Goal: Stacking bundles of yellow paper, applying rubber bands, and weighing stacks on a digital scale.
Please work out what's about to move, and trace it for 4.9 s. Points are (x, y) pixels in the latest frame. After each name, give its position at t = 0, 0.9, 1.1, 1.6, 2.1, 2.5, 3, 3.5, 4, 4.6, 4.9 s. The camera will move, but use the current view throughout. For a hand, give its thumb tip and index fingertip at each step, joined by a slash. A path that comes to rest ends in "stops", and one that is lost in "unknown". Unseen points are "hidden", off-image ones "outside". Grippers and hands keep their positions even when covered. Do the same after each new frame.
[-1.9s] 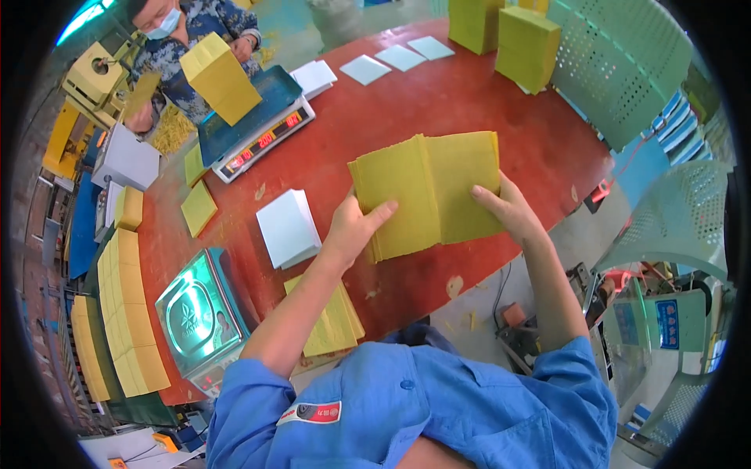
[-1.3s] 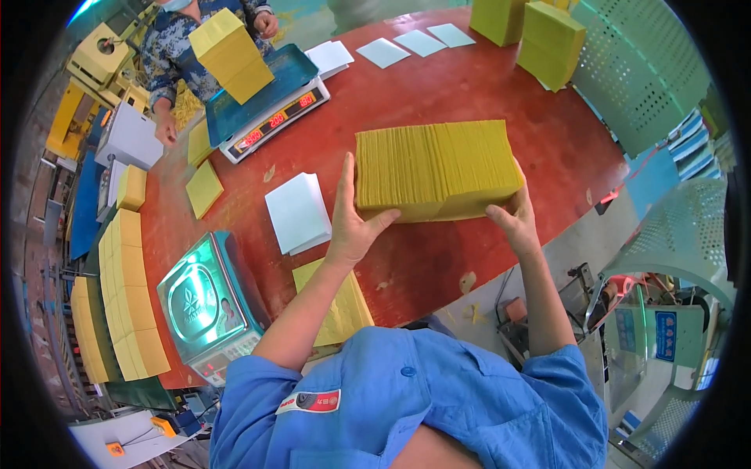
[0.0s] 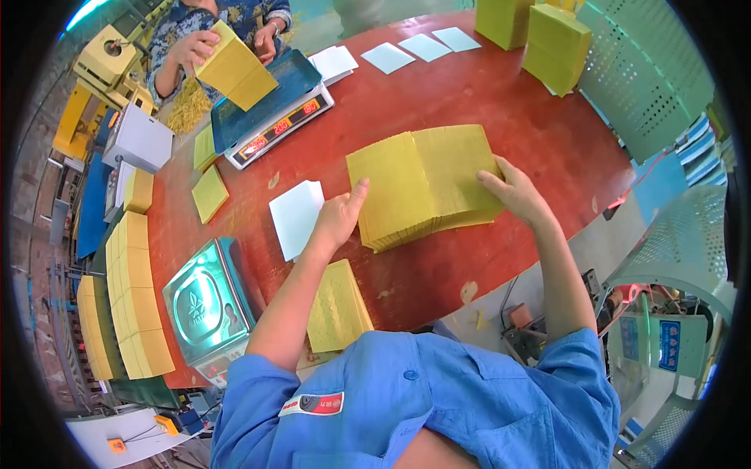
tall stack of yellow paper: (425, 185) (431, 165) (430, 161) (424, 155) (421, 155) (420, 152) (418, 153) (420, 152) (422, 164) (450, 172) (435, 170)
left hand: (363, 181)/(358, 217) (395, 212)/(359, 161) (402, 205)/(365, 146) (418, 194)/(409, 148) (413, 191)/(404, 147) (408, 189)/(402, 144) (410, 182)/(398, 147) (408, 182)/(413, 145) (338, 160)/(316, 125) (380, 177)/(380, 149) (409, 192)/(398, 141)
right hand: (480, 172)/(484, 158) (477, 207)/(494, 158) (478, 198)/(500, 148) (455, 190)/(467, 151) (457, 188)/(467, 153) (455, 189)/(463, 153) (451, 189)/(460, 153) (452, 189)/(460, 154) (491, 171)/(503, 137) (496, 172)/(479, 168) (478, 171)/(461, 180)

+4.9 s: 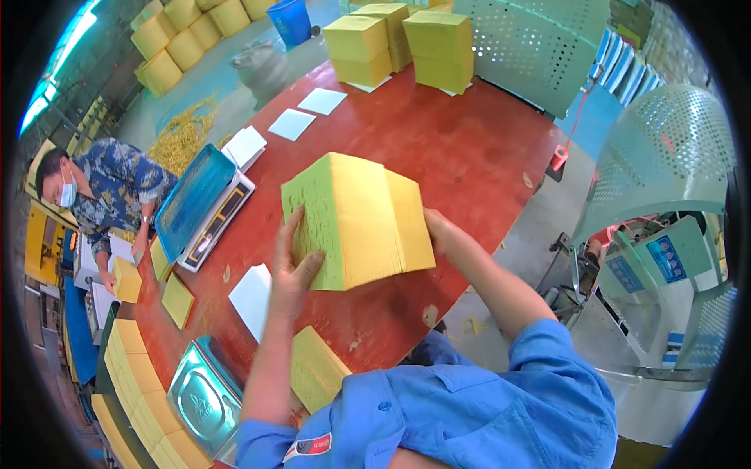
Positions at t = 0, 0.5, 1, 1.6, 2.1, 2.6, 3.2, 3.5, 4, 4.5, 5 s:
tall stack of yellow paper: (356, 220) (423, 117) (445, 96) (422, 70) stops
yellow paper bundle: (186, 448) (186, 448) (186, 448) (186, 448) (186, 448) (186, 448) (186, 448) (186, 448) (188, 450) (199, 453) outside
left hand: (331, 253)/(309, 210) (414, 110)/(388, 99) (440, 130)/(431, 86) (410, 85)/(427, 54) (410, 69)/(423, 40) (378, 270)/(372, 254) outside outside (178, 441)/(166, 435) (195, 452)/(181, 443) outside/(207, 468)
right hand: (403, 202)/(392, 216) (457, 110)/(447, 113) (436, 209)/(425, 194) (428, 134)/(423, 122) (429, 126)/(430, 109) (442, 172)/(434, 164) outside outside outside (189, 453)/(182, 441) outside

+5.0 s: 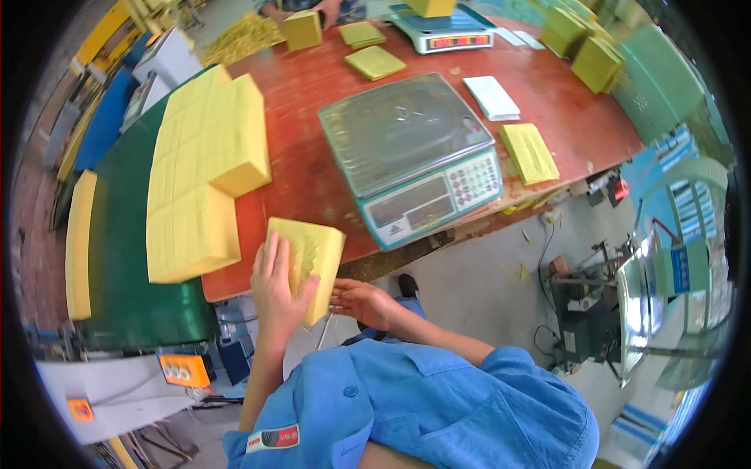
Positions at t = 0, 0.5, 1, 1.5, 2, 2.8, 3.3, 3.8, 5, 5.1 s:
yellow paper bundle: (305, 265) (376, 111) (410, 99) (412, 100) (412, 100) (412, 100) (412, 100) (412, 100) (398, 123) (405, 122)
yellow paper bundle: (238, 162) (238, 162) (238, 162) (242, 151) (278, 230) (294, 284) (327, 97) (406, 52) (379, 49) (394, 50)
left hand: (307, 277)/(285, 244) (339, 135)/(354, 115) (374, 147)/(398, 142) (260, 150)/(227, 142) (273, 274)/(253, 234) (282, 312)/(283, 295) (294, 170)/(277, 129) (376, 19)/(376, 42) (348, 64)/(356, 61) (348, 65)/(351, 64)
right hand: (347, 296)/(332, 285) (414, 124)/(400, 90) (421, 85)/(408, 70) (375, 130)/(356, 105) (291, 215)/(285, 191) (330, 265)/(332, 242) (407, 97)/(391, 87) (448, 50)/(429, 60) (433, 33)/(403, 46) (449, 43)/(420, 50)

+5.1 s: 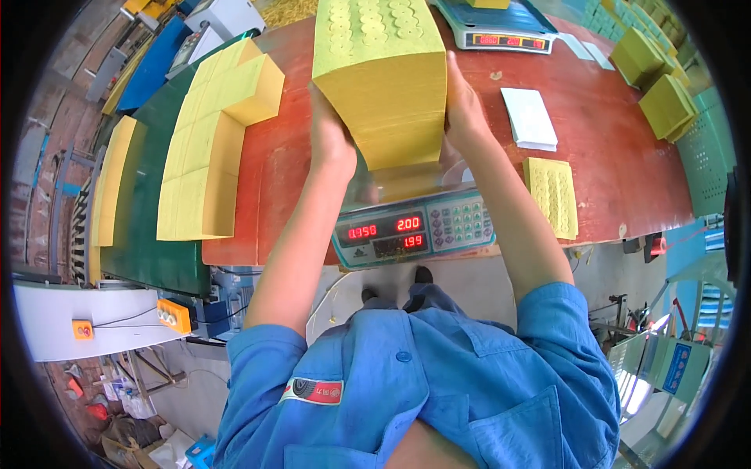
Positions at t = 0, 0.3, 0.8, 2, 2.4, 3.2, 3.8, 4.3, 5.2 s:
thin sheaf of yellow paper sheets: (552, 197) (552, 197) (552, 197) (551, 190) (552, 190) (559, 191) (444, 207) (270, 227) (376, 4)
left hand: (316, 82)/(337, 72) (267, 201)/(301, 164) (295, 260)/(318, 244) (543, 233)/(549, 213) (544, 234)/(550, 216) (550, 231)/(553, 230) (390, 244)/(392, 238) (253, 240)/(260, 235) outside/(312, 16)
right hand: (451, 54)/(424, 55) (522, 172)/(488, 132) (521, 261)/(488, 230) (591, 251)/(579, 251) (585, 250)/(574, 250) (586, 225)/(571, 224) (476, 220)/(465, 199) (297, 224)/(290, 217) outside

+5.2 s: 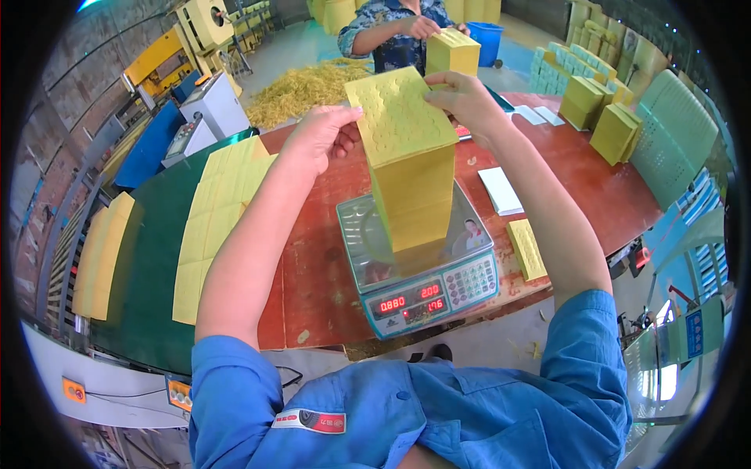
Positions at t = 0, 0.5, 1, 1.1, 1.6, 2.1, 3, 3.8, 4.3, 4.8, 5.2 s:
yellow paper bundle: (419, 223) (419, 223) (419, 223) (419, 223) (419, 223) (419, 223) (419, 223) (425, 259) (424, 253) (550, 214) (589, 190)
yellow paper bundle: (410, 168) (410, 168) (410, 168) (410, 168) (410, 168) (410, 168) (410, 168) (415, 204) (413, 186) (541, 164) (587, 151)
thin sheaf of yellow paper sheets: (399, 115) (397, 122) (398, 125) (399, 125) (399, 127) (393, 127) (382, 126) (399, 171) (390, 172) (521, 153) (581, 144)
left hand: (358, 110)/(357, 123) (359, 119)/(359, 133) (363, 119)/(361, 134) (363, 120)/(361, 136) (353, 128)/(355, 148) (337, 139)/(340, 158) (338, 159)/(350, 163) (377, 209)/(380, 201) (385, 170)/(396, 175) (528, 152)/(527, 156) (596, 149)/(586, 160)
right hand: (424, 98)/(422, 86) (419, 107)/(416, 96) (425, 112)/(427, 97) (426, 113)/(428, 99) (435, 112)/(433, 103) (459, 114)/(448, 108) (457, 150)/(449, 142) (466, 231)/(455, 218) (464, 263)/(446, 265) (566, 222)/(545, 222) (600, 190)/(590, 192)

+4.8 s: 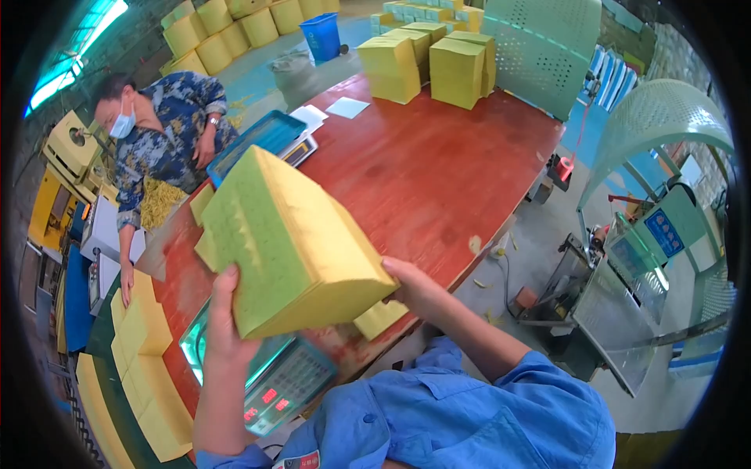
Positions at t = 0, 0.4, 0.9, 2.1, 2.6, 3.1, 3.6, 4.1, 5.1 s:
yellow paper bundle: (350, 270) (441, 161) (446, 113) hidden hidden hidden hidden hidden hidden
yellow paper bundle: (276, 246) (410, 123) (438, 78) hidden hidden hidden hidden hidden hidden
thin sheaf of yellow paper sheets: (256, 240) (397, 122) (427, 69) hidden hidden hidden hidden hidden hidden
yellow paper bundle: (170, 429) (170, 429) (170, 429) (170, 429) (181, 422) (228, 451) (186, 360) (210, 338) (176, 369)
yellow paper bundle: (151, 383) (151, 383) (151, 383) (151, 383) (151, 383) (151, 383) (151, 383) (151, 383) (183, 416)
left hand: (228, 267)/(253, 249) (409, 123)/(411, 138) (437, 68)/(423, 85) (217, 406)/(215, 398) (173, 418)/(160, 413) (230, 464)/(207, 451) (180, 382)/(184, 356) (211, 396)/(228, 389) (193, 431)/(176, 410)
right hand: (385, 260)/(363, 267) (457, 154)/(444, 165) (452, 129)/(460, 120) (251, 399)/(230, 387) (206, 431)/(199, 420) (270, 460)/(258, 454) (187, 391)/(169, 376) (207, 342)/(191, 330) (179, 401)/(177, 390)

